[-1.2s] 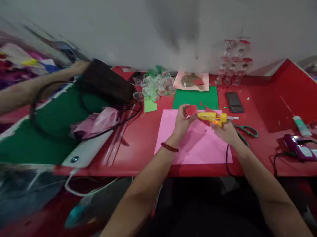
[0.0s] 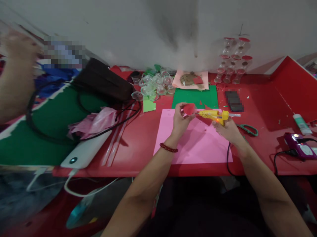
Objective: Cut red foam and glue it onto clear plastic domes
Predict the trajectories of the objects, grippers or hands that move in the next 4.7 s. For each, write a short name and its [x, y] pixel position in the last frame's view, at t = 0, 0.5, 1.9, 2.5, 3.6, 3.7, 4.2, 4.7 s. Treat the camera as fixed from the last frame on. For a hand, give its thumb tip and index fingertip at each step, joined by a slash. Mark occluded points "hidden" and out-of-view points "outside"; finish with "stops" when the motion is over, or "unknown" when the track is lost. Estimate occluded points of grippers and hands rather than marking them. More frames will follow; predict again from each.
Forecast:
yellow hot glue gun: [215, 116] [217, 115] [220, 112] [220, 113] [225, 111] [225, 111] [271, 121] [271, 123]
left hand: [196, 115]/[186, 105] [197, 114]/[188, 105] [198, 119]/[193, 106] [196, 116]/[189, 104] [196, 114]/[187, 104] [196, 114]/[187, 104] [199, 118]/[194, 107] [193, 113]/[187, 109]

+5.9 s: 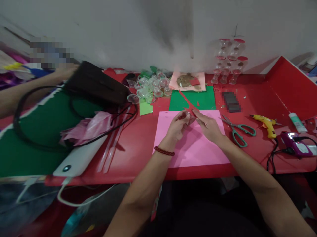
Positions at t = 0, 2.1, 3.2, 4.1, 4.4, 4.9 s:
clear plastic dome hourglass with red cap: [188, 117] [193, 116] [187, 118] [185, 119] [184, 122] [184, 119]
red foam sheet: [190, 105] [210, 100] [190, 108] [190, 108] [187, 111] [192, 111]
left hand: [192, 115]/[188, 116] [195, 118]/[194, 109] [193, 119]/[189, 113] [191, 117]/[189, 113] [192, 120]/[188, 116] [187, 116]/[182, 110]
right hand: [196, 120]/[189, 111] [212, 110]/[204, 107] [202, 118]/[192, 114] [201, 119]/[192, 114] [200, 122]/[190, 118] [200, 118]/[197, 109]

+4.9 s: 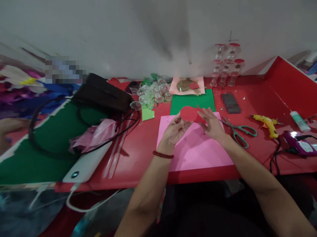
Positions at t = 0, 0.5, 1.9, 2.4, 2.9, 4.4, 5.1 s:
clear plastic dome hourglass with red cap: [184, 122] [195, 125] [194, 120] stops
left hand: [186, 119]/[182, 114] [195, 120]/[194, 115] [193, 119]/[192, 115] [194, 121]/[193, 112] [198, 124]/[193, 115] [197, 121]/[192, 113] [200, 127]/[196, 117]
right hand: [200, 121]/[197, 112] [196, 122]/[192, 118] [197, 123]/[199, 120] [198, 123]/[200, 123] [201, 122]/[202, 122] [199, 118]/[199, 121] [199, 117]/[200, 119]

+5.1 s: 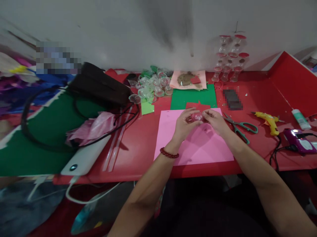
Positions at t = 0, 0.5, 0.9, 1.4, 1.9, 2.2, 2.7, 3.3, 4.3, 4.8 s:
clear plastic dome hourglass with red cap: [196, 117] [195, 118] [193, 116] [189, 115] [188, 114] stops
green-handled scissors: [238, 126] [237, 126] [238, 126] [210, 119] [209, 122] [209, 123] [210, 124] stops
left hand: [202, 123]/[198, 112] [203, 122]/[197, 112] [200, 121]/[195, 111] [199, 119]/[192, 110] [197, 116]/[190, 110] [196, 116]/[189, 110] [196, 117]/[189, 110] [198, 120]/[191, 110] [196, 118]/[190, 110] [196, 118]/[189, 111]
right hand: [201, 112]/[202, 115] [239, 130]/[240, 124] [240, 132]/[240, 121] [210, 128]/[211, 118] [211, 130]/[208, 122] [208, 132]/[205, 123] [210, 130]/[206, 127] [212, 130]/[209, 122] [212, 131]/[209, 124] [212, 131]/[209, 129]

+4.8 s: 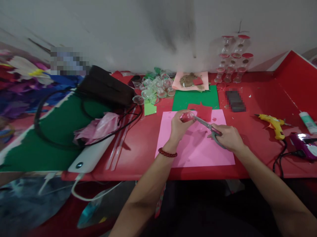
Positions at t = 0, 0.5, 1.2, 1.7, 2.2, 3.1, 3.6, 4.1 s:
clear plastic dome hourglass with red cap: [188, 117] [189, 115] [198, 118] [201, 119] stops
green-handled scissors: [211, 128] [223, 125] [239, 132] stops
left hand: [197, 120]/[190, 113] [196, 119]/[190, 112] [198, 121]/[198, 112] [203, 107]/[205, 110] unknown
right hand: [213, 133]/[210, 131] [219, 130]/[220, 127] [203, 122]/[200, 112] [204, 118]/[200, 112] [206, 113]/[200, 115] [207, 116]/[205, 119] [207, 115]/[206, 116] [201, 116]/[200, 116]

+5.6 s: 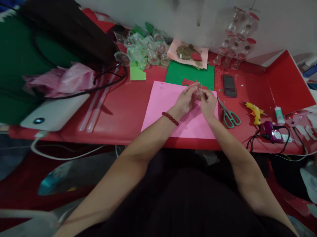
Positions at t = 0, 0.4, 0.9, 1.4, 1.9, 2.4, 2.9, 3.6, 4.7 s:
clear plastic dome hourglass with red cap: [198, 94] [188, 94] [185, 97] [187, 99] [186, 97] [186, 99] [185, 99] [186, 99] [188, 100]
left hand: [198, 86]/[198, 82] [189, 87]/[191, 83] [184, 88]/[185, 79] [187, 91]/[189, 86] [185, 89]/[189, 89] [187, 88]/[190, 89] [186, 89]/[189, 91] [188, 89]/[190, 91] [190, 93]/[192, 94]
right hand: [200, 90]/[197, 92] [188, 91]/[189, 89] [186, 94]/[186, 91] [191, 96]/[188, 98] [204, 93]/[203, 91] [183, 97]/[187, 91] [186, 95]/[182, 94] [186, 94]/[186, 97] [190, 93]/[190, 101]

